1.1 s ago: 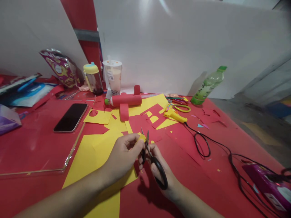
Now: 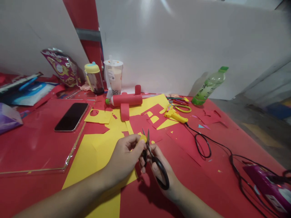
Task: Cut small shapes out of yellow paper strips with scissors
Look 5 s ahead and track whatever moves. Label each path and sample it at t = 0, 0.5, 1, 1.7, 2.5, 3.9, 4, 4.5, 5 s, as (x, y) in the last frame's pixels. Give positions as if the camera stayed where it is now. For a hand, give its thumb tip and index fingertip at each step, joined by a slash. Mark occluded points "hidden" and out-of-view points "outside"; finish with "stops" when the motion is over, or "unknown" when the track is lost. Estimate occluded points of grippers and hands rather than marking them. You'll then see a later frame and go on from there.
black-handled scissors: (151, 155) (151, 155) (150, 157) (146, 159) (149, 154) (160, 148) (159, 148) (148, 159) (149, 157)
small yellow paper piece: (144, 139) (143, 138) (143, 138) (138, 140) (137, 152) (145, 149) (144, 148) (137, 134) (140, 136)
left hand: (145, 140)/(143, 153) (145, 140)/(142, 153) (143, 141)/(135, 151) (136, 143)/(128, 150) (131, 153)/(126, 158) (147, 152)/(142, 162) (146, 150)/(140, 159) (140, 137)/(135, 144) (143, 139)/(139, 149)
right hand: (153, 164)/(149, 158) (154, 165)/(151, 160) (154, 167)/(151, 160) (149, 173)/(148, 162) (140, 165)/(153, 155) (147, 151)/(161, 149) (148, 151)/(160, 151) (151, 175)/(147, 161) (154, 168)/(148, 161)

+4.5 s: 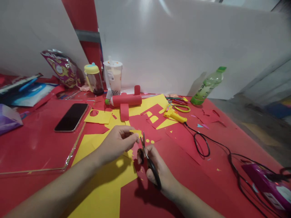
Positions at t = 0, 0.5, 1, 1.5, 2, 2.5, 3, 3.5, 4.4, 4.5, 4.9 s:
small yellow paper piece: (136, 133) (140, 135) (141, 137) (141, 137) (141, 137) (141, 137) (140, 136) (138, 136) (134, 138) (135, 138) (137, 161)
left hand: (139, 136)/(134, 143) (142, 138)/(139, 148) (144, 139)/(142, 151) (145, 139)/(143, 152) (144, 139)/(142, 152) (144, 139)/(141, 151) (142, 139)/(135, 149) (140, 139)/(135, 149) (135, 142)/(127, 151) (134, 144)/(126, 151) (131, 163)/(125, 163)
right hand: (150, 173)/(147, 160) (153, 166)/(147, 159) (154, 165)/(147, 160) (155, 165)/(148, 160) (153, 165)/(148, 160) (153, 166)/(149, 160) (151, 165)/(149, 160) (150, 166)/(150, 161) (141, 169)/(148, 160) (140, 166)/(150, 158) (138, 164)/(150, 155)

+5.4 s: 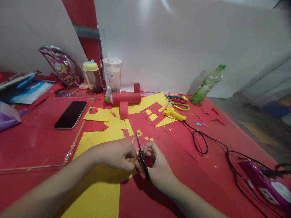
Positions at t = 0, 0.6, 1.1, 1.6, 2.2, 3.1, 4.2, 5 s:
black-handled scissors: (150, 150) (151, 148) (154, 145) (146, 151) (148, 152) stops
small yellow paper piece: (135, 161) (141, 150) (143, 145) (138, 128) (141, 132) stops
left hand: (128, 164)/(124, 162) (135, 158)/(130, 160) (138, 148)/(133, 156) (138, 133)/(134, 144) (141, 137)/(140, 150) (143, 137)/(142, 151) (143, 137)/(141, 151) (141, 137)/(135, 150)

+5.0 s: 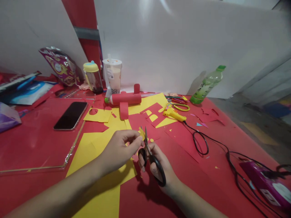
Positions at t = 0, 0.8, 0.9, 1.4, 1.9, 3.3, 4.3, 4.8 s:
black-handled scissors: (149, 153) (146, 154) (146, 154) (143, 157) (141, 159) (158, 147) stops
small yellow paper piece: (142, 134) (140, 135) (139, 136) (135, 141) (131, 142) (143, 152) stops
left hand: (141, 138)/(135, 151) (138, 139)/(132, 150) (138, 139)/(133, 150) (134, 143)/(125, 151) (130, 144)/(121, 151) (139, 158)/(135, 162) (145, 153)/(138, 164) (145, 153)/(137, 163)
right hand: (154, 167)/(150, 158) (151, 169)/(149, 160) (151, 169)/(149, 160) (148, 173)/(147, 162) (141, 174)/(146, 164) (146, 153)/(159, 147) (147, 150)/(161, 146) (148, 149)/(161, 146)

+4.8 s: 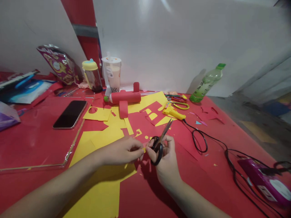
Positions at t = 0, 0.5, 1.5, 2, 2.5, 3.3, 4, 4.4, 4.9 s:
black-handled scissors: (159, 144) (159, 143) (159, 143) (159, 144) (157, 143) (146, 152) stops
small yellow paper piece: (144, 150) (144, 149) (144, 149) (144, 148) (143, 144) (141, 135) stops
left hand: (144, 151)/(137, 161) (146, 151)/(138, 162) (145, 149)/(139, 163) (143, 153)/(135, 161) (141, 146)/(134, 155) (141, 137)/(137, 150) stops
right hand: (148, 147)/(160, 144) (147, 147)/(160, 143) (147, 147)/(160, 144) (146, 148)/(159, 144) (146, 149)/(157, 145) (151, 168)/(147, 154) (153, 162)/(147, 154) stops

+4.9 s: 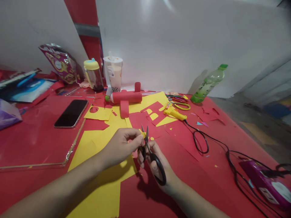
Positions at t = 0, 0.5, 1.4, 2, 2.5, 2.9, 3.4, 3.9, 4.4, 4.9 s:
black-handled scissors: (150, 151) (149, 152) (149, 152) (148, 152) (147, 152) (145, 153) (143, 155) (142, 155) (150, 153) (153, 150)
small yellow paper piece: (144, 134) (143, 135) (143, 134) (143, 134) (141, 135) (140, 136) (137, 138) (134, 139) (137, 163) (140, 157)
left hand: (144, 137)/(140, 149) (143, 137)/(138, 149) (141, 136)/(138, 148) (142, 137)/(137, 148) (140, 137)/(133, 147) (139, 137)/(131, 146) (135, 139)/(125, 147) (131, 141)/(122, 148) (130, 162)/(124, 165) (135, 160)/(130, 164)
right hand: (154, 162)/(148, 155) (154, 163)/(148, 156) (154, 164)/(149, 157) (153, 164)/(149, 157) (151, 165)/(149, 158) (151, 167)/(148, 158) (148, 171)/(147, 160) (145, 168)/(146, 159) (137, 164)/(149, 153) (140, 156)/(154, 150)

